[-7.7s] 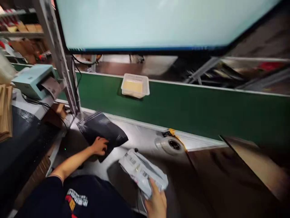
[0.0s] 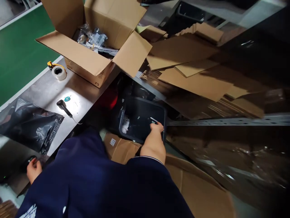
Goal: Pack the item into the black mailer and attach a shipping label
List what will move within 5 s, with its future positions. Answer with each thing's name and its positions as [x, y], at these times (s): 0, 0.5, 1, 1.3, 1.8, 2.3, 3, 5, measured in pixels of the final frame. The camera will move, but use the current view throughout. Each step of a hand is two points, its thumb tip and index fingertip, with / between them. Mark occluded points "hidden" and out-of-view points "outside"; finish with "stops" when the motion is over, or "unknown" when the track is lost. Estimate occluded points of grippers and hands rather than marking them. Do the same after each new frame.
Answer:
black plastic mailer: [31, 124] [37, 124] [44, 129] [51, 130] [51, 131] [46, 132] [46, 129] [47, 128]
left hand: [40, 160]/[38, 156] [48, 144]/[43, 139] [57, 150]/[50, 143] [56, 164]/[51, 152] [50, 168]/[53, 154] [37, 155]/[40, 154] [31, 148]/[29, 149] unknown

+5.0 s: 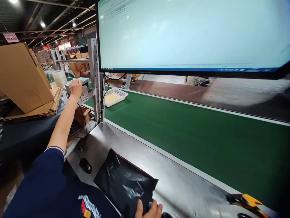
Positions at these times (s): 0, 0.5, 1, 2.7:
black plastic mailer: [126, 183] [126, 181] [127, 177] [127, 177]
white shipping label: [84, 94] [86, 95] [119, 151] [127, 176]
left hand: [81, 86]/[81, 83] [82, 88]/[84, 87] [123, 148]/[121, 149] [121, 170]/[121, 169]

